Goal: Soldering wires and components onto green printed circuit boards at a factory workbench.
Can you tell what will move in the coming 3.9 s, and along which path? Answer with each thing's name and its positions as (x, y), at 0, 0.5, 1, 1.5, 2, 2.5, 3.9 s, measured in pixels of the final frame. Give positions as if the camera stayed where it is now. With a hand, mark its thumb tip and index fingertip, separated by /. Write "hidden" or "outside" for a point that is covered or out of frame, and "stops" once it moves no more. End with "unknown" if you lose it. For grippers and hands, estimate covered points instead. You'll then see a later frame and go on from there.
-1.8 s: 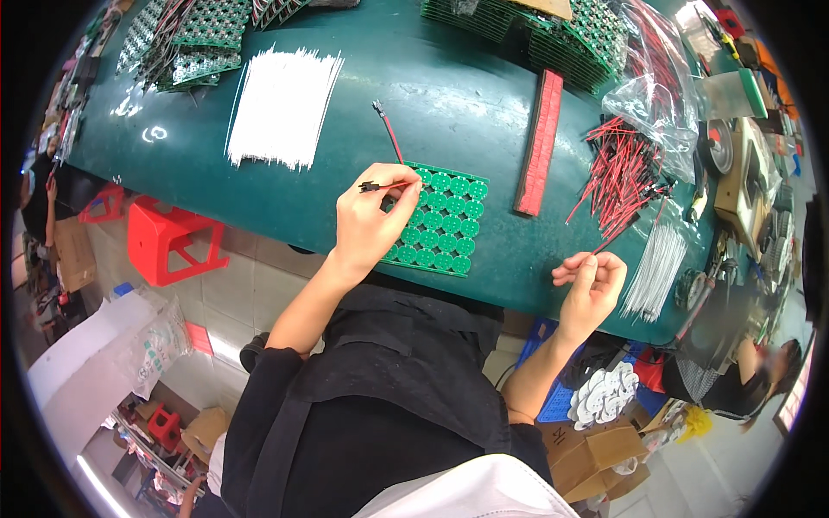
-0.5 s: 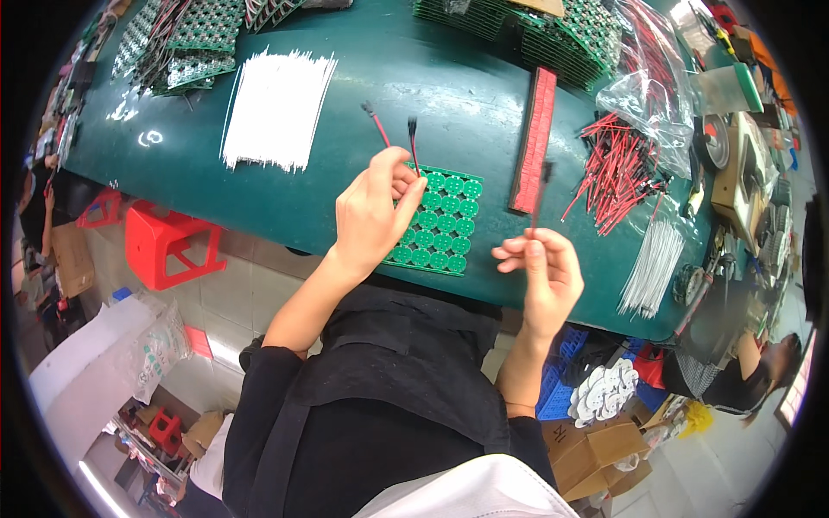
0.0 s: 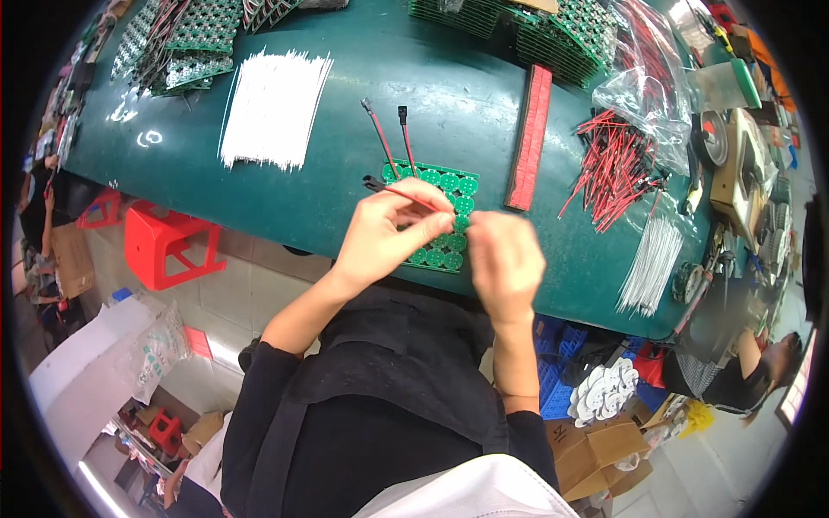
red and black wire with connector: (409, 198) (403, 196) (404, 189) (413, 169) (418, 135) stops
red and black wire with connector: hidden hidden (582, 205) (605, 217) (529, 200) (431, 179) (453, 153)
left hand: (444, 218)/(444, 203) (428, 189)/(431, 179) (426, 185)/(421, 175) (429, 183)/(423, 178) (443, 195)/(427, 179) (452, 193)/(448, 185) (460, 184)/(448, 164)
right hand: (481, 225)/(492, 218) (561, 224)/(577, 233) (570, 222)/(579, 228) (596, 240)/(602, 228) (504, 234)/(510, 233) (579, 200)/(595, 205) (542, 279)/(539, 280)

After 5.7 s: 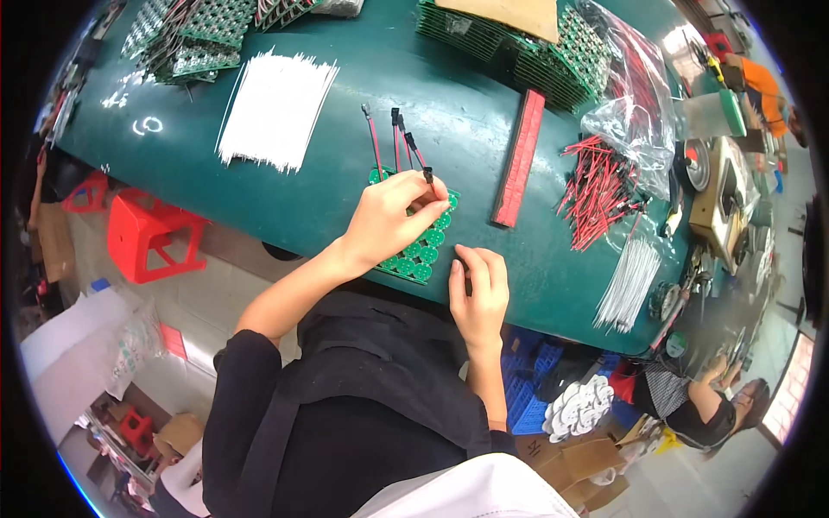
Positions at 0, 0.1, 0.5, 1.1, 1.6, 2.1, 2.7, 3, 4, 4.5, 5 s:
red and black wire with connector: (433, 186) (432, 188) (435, 192) hidden hidden hidden hidden hidden (480, 176) stops
small bunch of white wires: hidden hidden hidden hidden hidden hidden hidden hidden (261, 116) (253, 91) (330, 191)
small bunch of grey wires: hidden hidden hidden hidden hidden hidden hidden hidden (628, 299) (641, 314) (550, 282)
left hand: (445, 205)/(441, 194) (441, 208)/(439, 196) (440, 208)/(439, 197) (467, 210)/(462, 190) (484, 183)/(471, 171) (502, 195)/(488, 192) (499, 214)/(491, 203) (464, 246)/(455, 238) (273, 120)/(263, 119) (256, 114)/(257, 114) (352, 188)/(353, 177)
right hand: (458, 263)/(463, 248) (458, 262)/(461, 248) (457, 262)/(460, 249) (570, 265)/(575, 255) (587, 218)/(593, 214) (564, 211)/(572, 207) (581, 232)/(587, 229) (628, 292)/(633, 293) (619, 309)/(623, 305) (623, 305)/(623, 298) (523, 257)/(528, 250)

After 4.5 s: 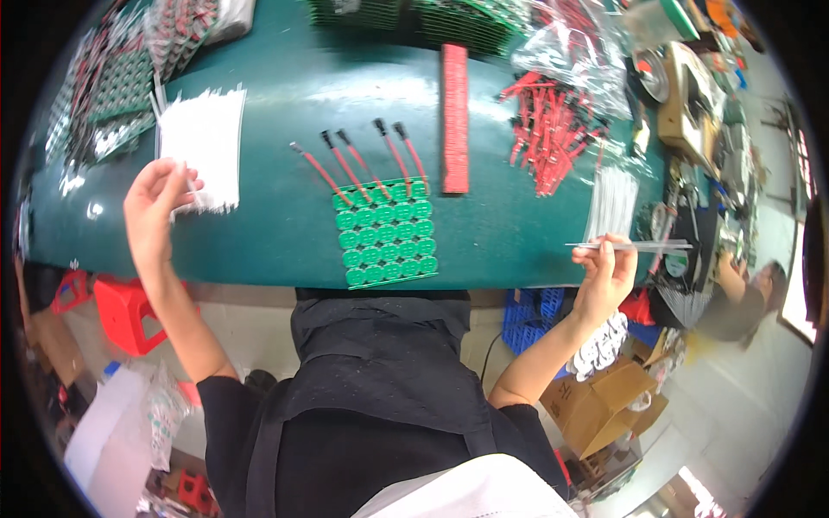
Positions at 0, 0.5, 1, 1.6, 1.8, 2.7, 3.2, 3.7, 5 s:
small bunch of white wires: (172, 145) (271, 216) (315, 212) (295, 214) (298, 214) (322, 214) (336, 216) (344, 204) (348, 202)
small bunch of grey wires: (630, 245) (523, 237) (421, 209) (400, 198) (399, 197) (416, 191) (440, 190) (438, 184) (419, 185)
left hand: (182, 166)/(184, 164) (292, 205)/(289, 194) (311, 210)/(312, 191) (330, 212)/(325, 203) (332, 213)/(327, 202) (352, 211)/(347, 200) (353, 212)/(349, 201) (356, 210)/(347, 181) (372, 209)/(369, 193)
right hand: (608, 240)/(607, 233) (488, 219)/(491, 209) (372, 216)/(378, 209) (362, 209)/(368, 203) (361, 207)/(365, 200) (377, 205)/(383, 198) (392, 203)/(396, 186) (398, 200)/(404, 192) (393, 202)/(398, 189)

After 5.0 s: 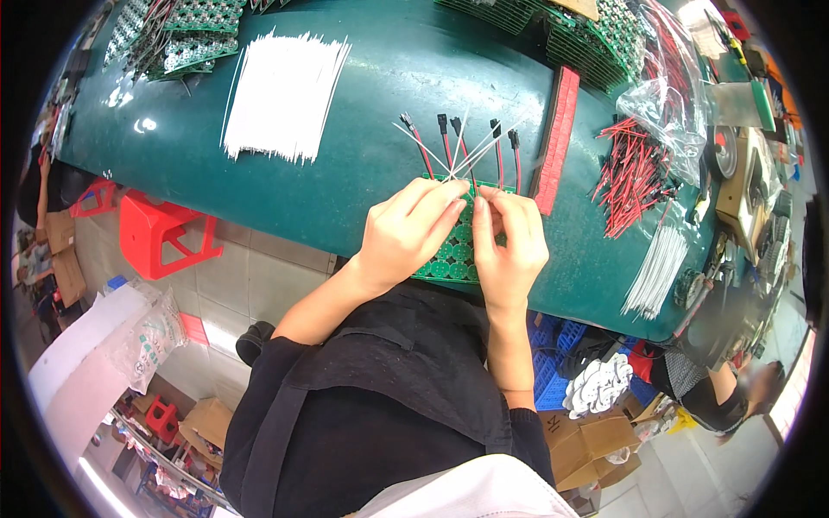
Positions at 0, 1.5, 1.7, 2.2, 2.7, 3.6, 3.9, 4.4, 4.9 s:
small bunch of white wires: (434, 190) (385, 182) (384, 188) (405, 201) (455, 207) (482, 201) (477, 153) (463, 154) (444, 150)
small bunch of grey wires: (508, 194) (533, 206) (533, 205) (550, 202) (544, 204) (565, 214) (557, 205) (555, 204) (467, 134)
left hand: (455, 204)/(458, 188) (423, 200)/(422, 183) (421, 203)/(420, 187) (442, 213)/(442, 198) (469, 205)/(470, 198) (480, 207)/(481, 172) (488, 208)/(489, 186) stops
right hand: (477, 203)/(487, 193) (490, 206)/(498, 205) (489, 205)/(499, 203) (501, 204)/(507, 201) (498, 204)/(509, 205) (516, 205)/(526, 203) (513, 207)/(522, 205) (512, 206)/(520, 205) (556, 215)/(564, 203)

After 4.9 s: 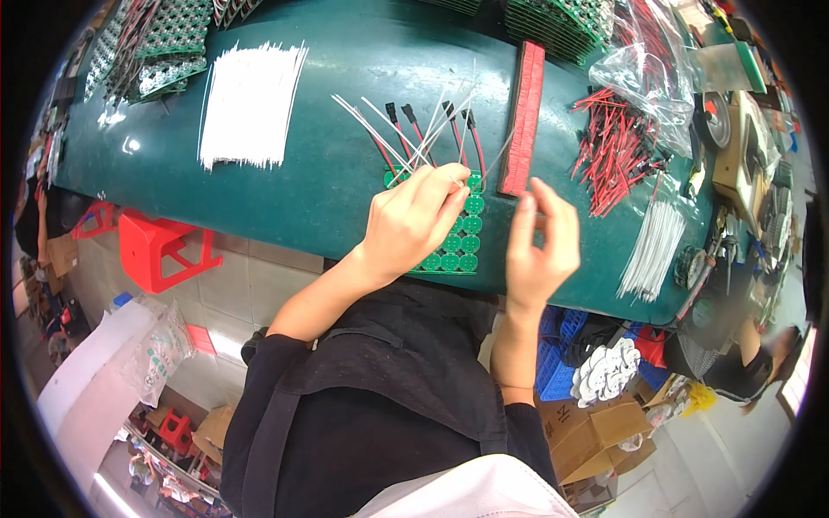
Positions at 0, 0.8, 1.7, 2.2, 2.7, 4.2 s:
red and black wire with connector: hidden (595, 204) (426, 206) (427, 211) (434, 227) (468, 175)
red and black wire with connector: hidden hidden hidden (654, 201) (637, 215) (402, 195)
left hand: (460, 191)/(459, 169) (464, 259)/(467, 248) (445, 214)/(447, 203) (445, 212)/(446, 203) (445, 212)/(444, 209) (425, 207)/(422, 201)
right hand: (531, 196)/(538, 182) (589, 215)/(588, 224) (624, 191)/(634, 182) (642, 224)/(637, 220) (622, 252)/(618, 249) (579, 202)/(590, 206)

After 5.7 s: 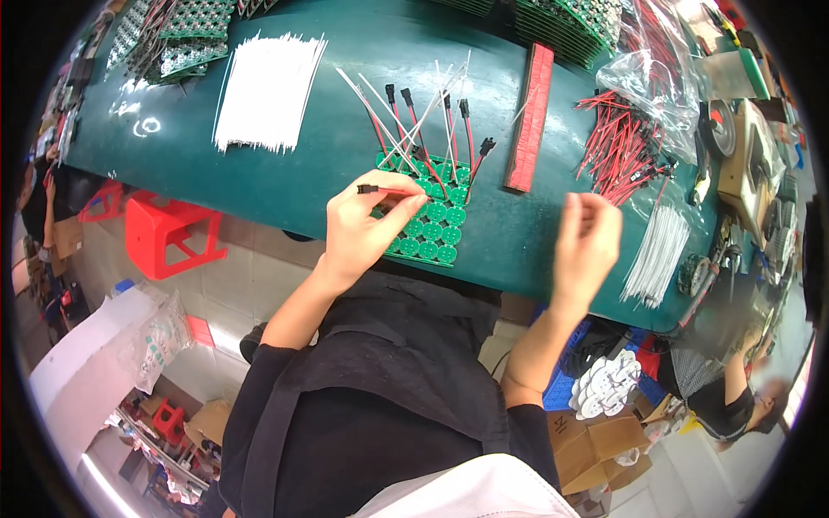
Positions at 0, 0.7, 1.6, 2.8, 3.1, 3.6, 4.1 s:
red and black wire with connector: (390, 190) (395, 198) (403, 192) (414, 158) (414, 158) hidden hidden
red and black wire with connector: hidden (638, 213) (638, 222) (414, 231) (366, 178) (379, 181) (398, 195)
left hand: (418, 199)/(416, 190) (415, 196)/(413, 189) (415, 195)/(411, 190) (434, 256)/(438, 231) (399, 194)/(393, 185) (403, 192)/(397, 186) (410, 191)/(402, 188)
right hand: (570, 197)/(581, 203) (615, 228)/(611, 231) (613, 245)/(608, 244) (443, 255)/(452, 247) (561, 205)/(572, 204) (607, 210)/(616, 215) (603, 198)/(610, 211)

